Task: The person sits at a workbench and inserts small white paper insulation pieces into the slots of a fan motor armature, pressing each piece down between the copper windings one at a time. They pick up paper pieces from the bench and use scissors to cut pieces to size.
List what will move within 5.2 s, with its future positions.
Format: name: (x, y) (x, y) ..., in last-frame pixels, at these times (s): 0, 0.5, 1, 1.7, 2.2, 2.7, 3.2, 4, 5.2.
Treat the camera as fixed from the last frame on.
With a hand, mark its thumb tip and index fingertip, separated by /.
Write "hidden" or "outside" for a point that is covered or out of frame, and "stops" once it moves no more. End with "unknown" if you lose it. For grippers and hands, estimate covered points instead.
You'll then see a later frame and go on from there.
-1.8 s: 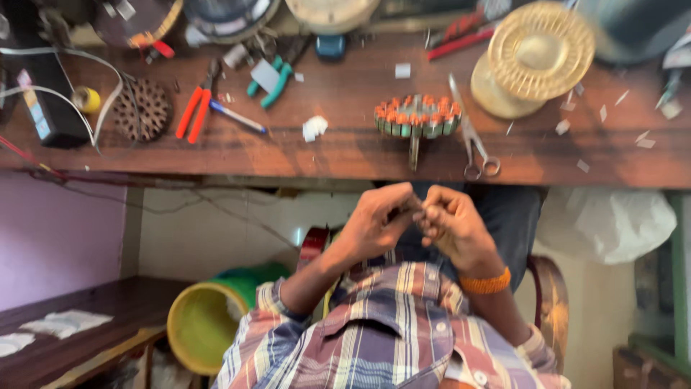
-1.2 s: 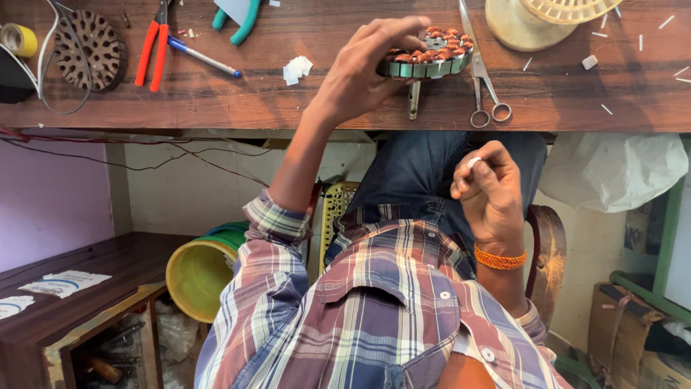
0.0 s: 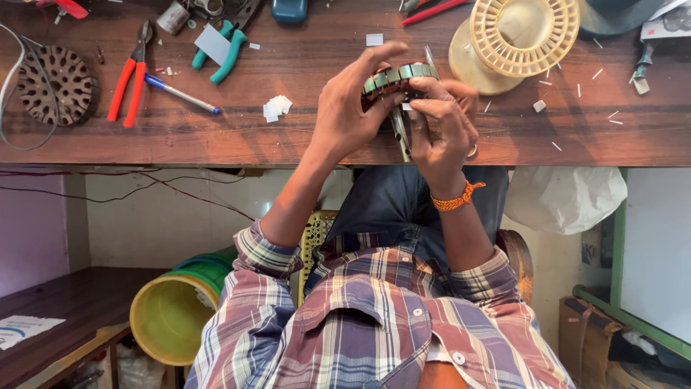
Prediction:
copper-wound fan motor armature: (397, 83) (402, 82) (402, 84) (395, 81) (399, 84) (400, 81) (403, 82) (400, 113) (409, 108)
small white paper piece: (407, 106) (428, 82) (426, 81) (409, 80) (414, 83) (412, 85) (412, 101) (412, 125) hidden
left hand: (399, 98)/(397, 40) (404, 92)/(410, 55) (407, 95)/(412, 58) (408, 92)/(413, 54) (409, 90)/(411, 62) (408, 93)/(413, 60) (415, 94)/(416, 60) (412, 134)/(394, 92) (407, 126)/(399, 96)
right hand: (410, 106)/(417, 105) (431, 79)/(437, 79) (435, 79)/(435, 78) (423, 81)/(419, 73) (425, 85)/(427, 75) (428, 90)/(421, 84) (425, 99)/(414, 83) (409, 131)/(420, 90) (456, 125)/(455, 107)

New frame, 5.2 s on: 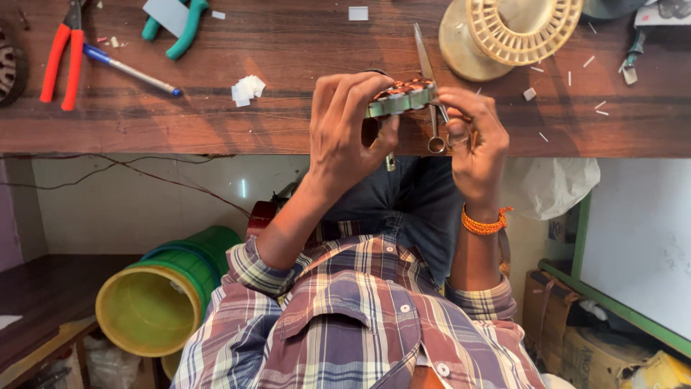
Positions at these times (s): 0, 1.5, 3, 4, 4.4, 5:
copper-wound fan motor armature: (397, 99) (396, 98) (391, 99) (398, 86) (391, 85) (391, 85)
steel scissors: (431, 84) (431, 84) (431, 84) (431, 84) (431, 84) (455, 130)
small white paper piece: hidden hidden hidden hidden (250, 95) (237, 143)
left hand: (394, 117)/(386, 84) (406, 96)/(400, 79) (371, 141)/(378, 87) (373, 121)/(352, 59) (277, 135)/(243, 99) (235, 141)/(229, 143)
right hand: (447, 118)/(445, 96) (444, 120)/(441, 112) (461, 114)/(470, 91) (446, 97)/(460, 70) (474, 135)/(476, 131) (438, 149)/(450, 138)

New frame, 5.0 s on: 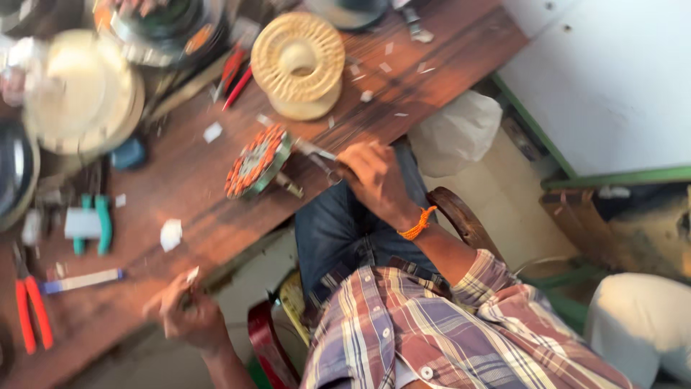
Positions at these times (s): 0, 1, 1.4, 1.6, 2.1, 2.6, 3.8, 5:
steel scissors: (317, 156) (368, 201) (367, 208) (352, 211) (322, 213) (309, 210) (349, 135) (309, 135)
small white paper piece: (193, 274) (327, 246) (324, 206) (307, 197) (277, 203) (262, 211) (305, 237) (327, 217)
left hand: (191, 274)/(187, 279) (323, 250)/(322, 237) (318, 209)/(318, 201) (301, 198)/(300, 192) (269, 204)/(271, 196) (252, 213)/(255, 206) (297, 238)/(297, 232) (324, 218)/(329, 213)
right hand: (340, 171)/(340, 158) (381, 228)/(368, 216) (381, 260)/(365, 240) (378, 268)/(352, 244) (356, 279)/(330, 251) (354, 276)/(320, 252) (371, 155)/(366, 131) (332, 221)/(328, 220)

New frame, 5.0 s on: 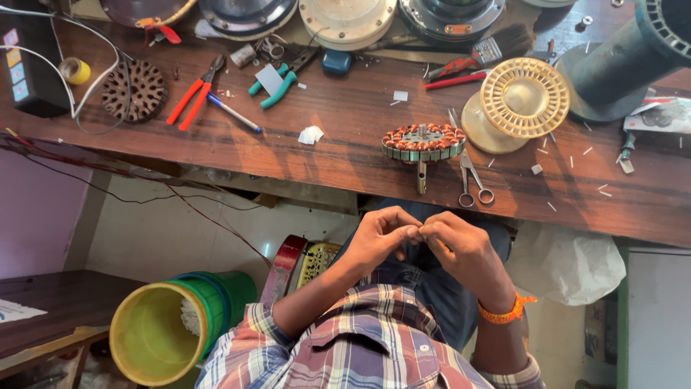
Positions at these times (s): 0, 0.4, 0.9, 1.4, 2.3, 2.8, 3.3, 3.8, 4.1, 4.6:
small white paper piece: (420, 230) (405, 221) (412, 216) (418, 213) (410, 229) (406, 227) (395, 232) (390, 244) (402, 248) (458, 255)
left hand: (414, 229)/(418, 228) (402, 221)/(403, 223) (414, 220)/(414, 213) (415, 218)/(416, 209) (407, 231)/(406, 232) (403, 227)/(400, 225) (389, 240)/(389, 231) (384, 251)/(383, 241) (402, 256)/(404, 243) outside/(572, 382)
right hand: (425, 236)/(425, 232) (410, 228)/(409, 219) (420, 216)/(422, 213) (423, 216)/(425, 206) (413, 236)/(417, 233) (413, 223)/(410, 219) (401, 234)/(401, 228) (397, 242)/(397, 243) (412, 250)/(411, 249) (461, 248)/(461, 248)

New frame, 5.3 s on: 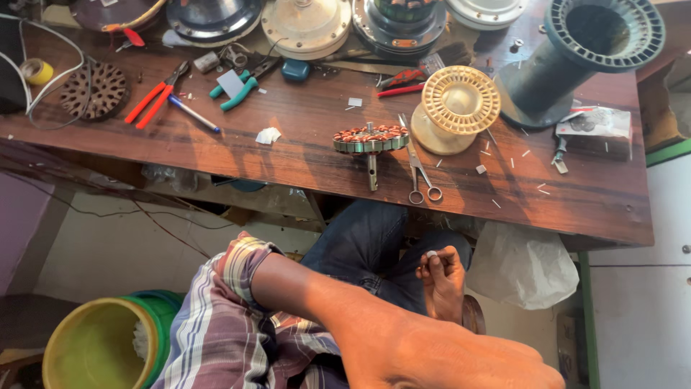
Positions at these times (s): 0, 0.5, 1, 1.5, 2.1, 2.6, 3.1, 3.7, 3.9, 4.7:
small white paper piece: (432, 254) (434, 260) (436, 267) (435, 261) (462, 232) (379, 150) (382, 149) (400, 131) (394, 131) (380, 129)
left hand: outside/(503, 374) (389, 380)/(461, 305) (362, 187)/(362, 137) (377, 163)/(375, 118) (376, 145)/(350, 88) (371, 144)/(367, 89) (372, 143)/(382, 105) (379, 142)/(387, 115) (378, 140)/(387, 113) (383, 144)/(389, 111)
right hand: (435, 252)/(437, 254) (448, 250)/(450, 246) (441, 265)/(444, 267) (439, 261)/(446, 264) (462, 230)/(468, 232) (384, 148)/(389, 150) (384, 148)/(391, 148) (404, 132)/(407, 130) (402, 131)/(402, 128) (390, 136)/(389, 126)

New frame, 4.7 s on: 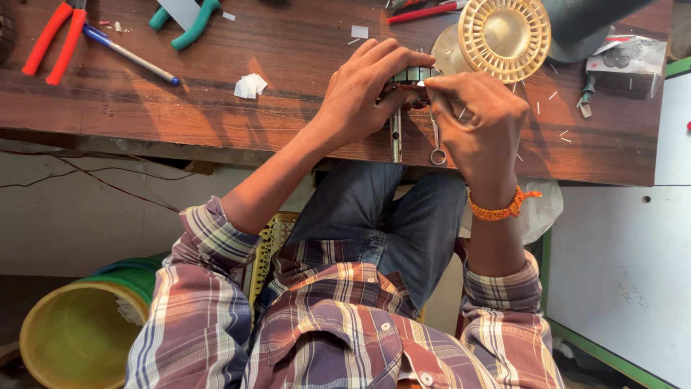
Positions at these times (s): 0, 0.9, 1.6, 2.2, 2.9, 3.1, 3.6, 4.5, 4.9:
copper-wound fan motor armature: (408, 81) (408, 88) (413, 93) (404, 113) (398, 124) (399, 123) (393, 94) (402, 72) (402, 72)
steel scissors: (434, 122) (434, 122) (434, 122) (434, 122) (434, 122) (434, 122) (434, 122) (434, 122) (449, 137)
small white paper piece: (420, 83) (420, 92) (423, 93) (415, 122) hidden hidden hidden hidden hidden
small white paper piece: hidden hidden hidden hidden hidden hidden hidden (235, 96) (234, 144)
left hand: (414, 97)/(429, 55) (413, 99)/(419, 69) (399, 112)/(421, 71) (409, 130)/(406, 73) (415, 128)/(396, 102) (416, 126)/(398, 102) (388, 112)/(388, 86) (252, 128)/(229, 98) (228, 152)/(229, 144)
right hand: (431, 92)/(434, 79) (433, 101)/(433, 89) (423, 109)/(422, 93) (409, 125)/(429, 90) (408, 127)/(425, 102) (406, 123)/(424, 105) (490, 142)/(491, 122) (450, 158)/(472, 143) (465, 184)/(479, 153)

